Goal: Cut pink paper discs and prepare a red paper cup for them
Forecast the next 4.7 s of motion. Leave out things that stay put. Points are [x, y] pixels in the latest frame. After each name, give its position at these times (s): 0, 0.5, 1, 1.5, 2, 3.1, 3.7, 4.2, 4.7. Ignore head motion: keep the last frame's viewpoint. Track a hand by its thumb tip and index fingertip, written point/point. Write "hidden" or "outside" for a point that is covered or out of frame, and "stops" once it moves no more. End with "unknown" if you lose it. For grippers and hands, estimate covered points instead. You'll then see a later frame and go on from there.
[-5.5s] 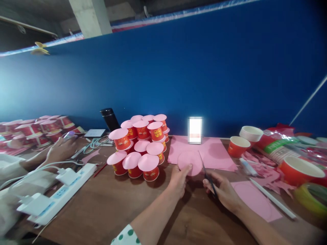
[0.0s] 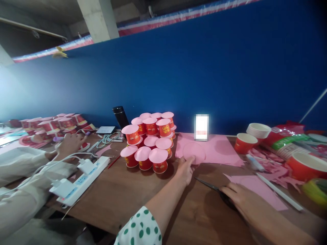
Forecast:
black-handled scissors: [219, 191] [151, 146] [191, 180] [215, 170] [217, 175] [221, 171] stops
pink paper disc: [194, 154] [194, 154] [194, 154] [194, 154] [192, 152] [200, 157] [202, 158] stops
right hand: [233, 196]/[221, 194] [167, 152]/[158, 149] [199, 190]/[190, 177] [216, 178]/[210, 166] [214, 181]/[210, 176] [217, 174]/[214, 172] stops

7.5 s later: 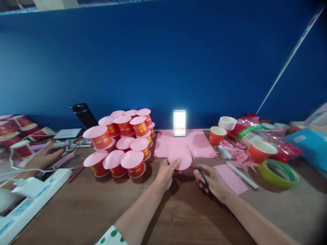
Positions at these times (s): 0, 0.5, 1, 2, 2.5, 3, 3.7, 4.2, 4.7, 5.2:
black-handled scissors: [197, 167] [197, 168] [197, 168] [197, 168] [197, 167] [196, 167] [197, 164] [195, 160] stops
pink paper disc: [179, 157] [179, 157] [180, 158] [179, 158] [180, 158] [180, 158] [166, 150] [172, 153] stops
left hand: [182, 158]/[180, 158] [181, 157]/[180, 158] [183, 159]/[181, 160] [181, 158]/[179, 159] [182, 158]/[180, 160] [181, 158]/[180, 159] [169, 153]/[167, 151] [174, 155]/[172, 154] stops
right hand: [194, 170]/[192, 168] [194, 170]/[192, 168] [194, 169]/[192, 168] [194, 170]/[192, 168] [193, 170]/[192, 169] [194, 169]/[192, 168] [199, 172]/[199, 165] [197, 169]/[199, 159] [195, 171]/[195, 159] [196, 169]/[196, 158]

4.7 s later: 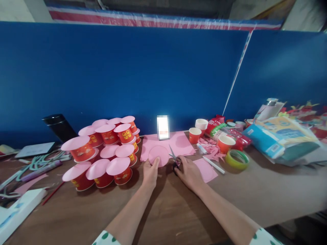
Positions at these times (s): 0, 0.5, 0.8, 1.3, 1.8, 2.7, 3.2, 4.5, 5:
black-handled scissors: [175, 159] [176, 159] [181, 155] [181, 161] [184, 158] [183, 158] [183, 158] [195, 148] [182, 158]
pink paper disc: [158, 156] [158, 156] [157, 155] [158, 155] [170, 162] [170, 162] [168, 161] [163, 158] [162, 158]
left hand: [159, 157]/[159, 155] [159, 157]/[159, 156] [159, 157]/[158, 156] [160, 156]/[158, 156] [170, 163]/[170, 163] [171, 163]/[172, 165] [170, 162]/[170, 163] [167, 158]/[166, 160] [164, 157]/[163, 159]
right hand: [177, 168]/[177, 158] [178, 166]/[178, 157] [181, 162]/[181, 154] [178, 165]/[179, 157] [178, 165]/[180, 155] [176, 165]/[179, 154] [176, 165]/[179, 156] [194, 146]/[192, 147] [181, 159]/[177, 158]

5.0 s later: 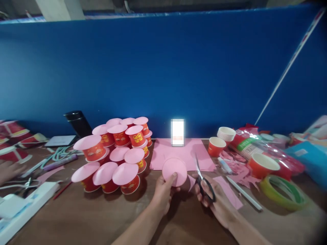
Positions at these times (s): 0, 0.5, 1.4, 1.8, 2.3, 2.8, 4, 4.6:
black-handled scissors: [201, 178] [198, 183] [194, 184] stops
right hand: [200, 180]/[194, 176] [200, 184]/[193, 183] [192, 188]/[188, 182] stops

